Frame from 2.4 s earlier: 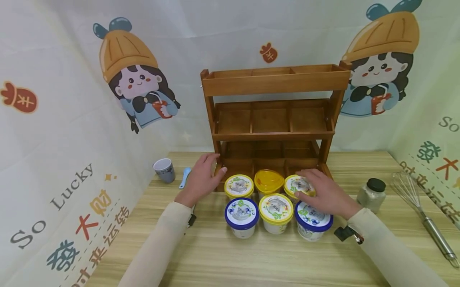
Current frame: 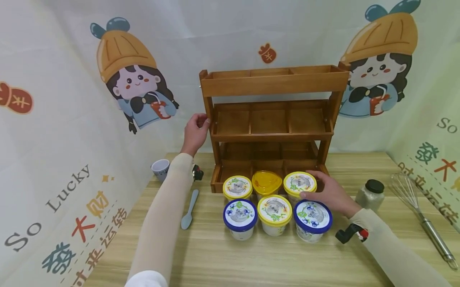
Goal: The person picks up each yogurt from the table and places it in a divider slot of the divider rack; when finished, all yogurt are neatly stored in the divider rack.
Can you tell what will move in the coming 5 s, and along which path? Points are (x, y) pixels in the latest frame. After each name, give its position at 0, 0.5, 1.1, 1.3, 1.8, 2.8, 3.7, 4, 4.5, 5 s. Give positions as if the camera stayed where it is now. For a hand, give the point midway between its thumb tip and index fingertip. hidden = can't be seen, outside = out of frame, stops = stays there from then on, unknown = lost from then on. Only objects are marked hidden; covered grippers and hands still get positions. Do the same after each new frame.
yogurt cup with yellow-rimmed lid: (300, 187) (305, 181) (307, 169) (307, 166) (307, 165) (307, 170) stops
right hand: (293, 179) (297, 173) (299, 161) (300, 158) (299, 158) (300, 163) (309, 169) (310, 177) (309, 194) (307, 211)

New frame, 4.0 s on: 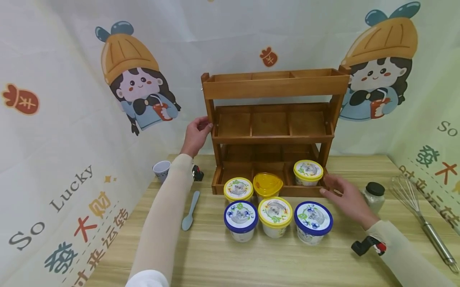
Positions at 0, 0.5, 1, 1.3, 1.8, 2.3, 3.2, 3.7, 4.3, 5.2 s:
yogurt cup with blue-rimmed lid: (313, 222) (313, 222) (315, 223) (314, 223) (315, 214) (314, 195) (300, 169) (290, 160) (279, 160) (268, 166)
right hand: (311, 179) (310, 196) (307, 213) (306, 215) (308, 208) (306, 191) (292, 168) (283, 160) (274, 160) (266, 166)

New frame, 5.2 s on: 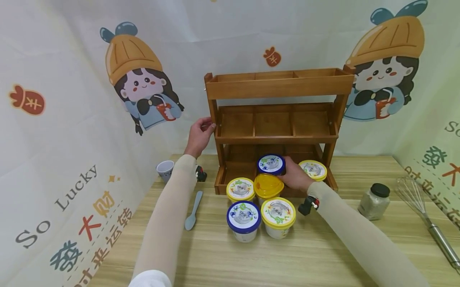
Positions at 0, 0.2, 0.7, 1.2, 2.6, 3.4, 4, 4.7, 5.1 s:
yogurt cup with amber domed lid: (268, 187) (268, 187) (268, 187) (268, 187) (268, 187) (267, 188) (266, 188) (274, 186) (280, 183)
right hand: (269, 166) (268, 167) (269, 165) (270, 162) (272, 183) (266, 185) (264, 186) (270, 187) (274, 184)

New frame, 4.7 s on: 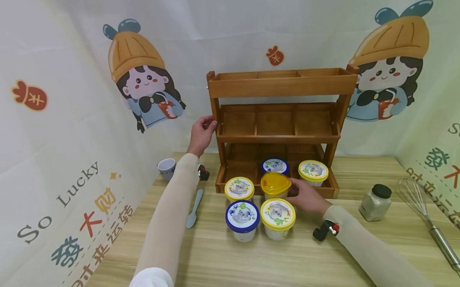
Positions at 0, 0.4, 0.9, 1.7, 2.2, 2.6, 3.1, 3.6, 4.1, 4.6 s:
yogurt cup with amber domed lid: (275, 186) (281, 183) (282, 178) (267, 169) (259, 163) (251, 160) (243, 158) (241, 156) (237, 163) (232, 166)
right hand: (271, 186) (275, 184) (277, 174) (262, 164) (255, 159) (248, 155) (241, 154) (238, 154) (235, 162) (231, 164)

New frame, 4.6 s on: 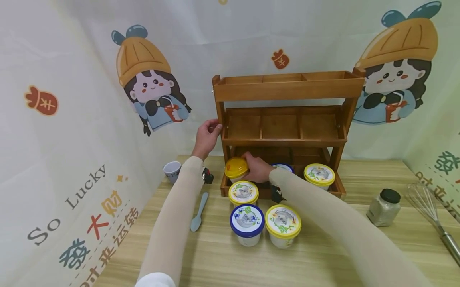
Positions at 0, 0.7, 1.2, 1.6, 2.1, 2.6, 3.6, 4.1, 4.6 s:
yogurt cup with yellow-rimmed lid: (282, 226) (282, 226) (282, 226) (282, 226) (282, 226) (283, 226) (289, 214) (295, 194) (308, 165)
right hand: (235, 167) (239, 165) (247, 166) (263, 172) (272, 198) (275, 211) (283, 203) (289, 185) (301, 158)

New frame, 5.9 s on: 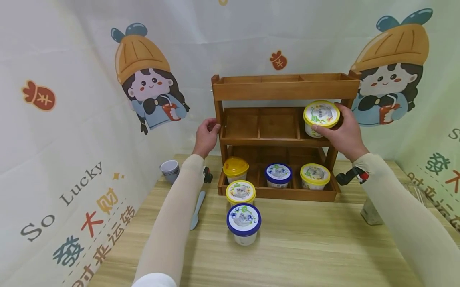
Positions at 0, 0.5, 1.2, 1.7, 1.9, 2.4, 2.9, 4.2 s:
right hand: (311, 117) (309, 121) (311, 125) (313, 130) (316, 135) (303, 159) (273, 181) (238, 214)

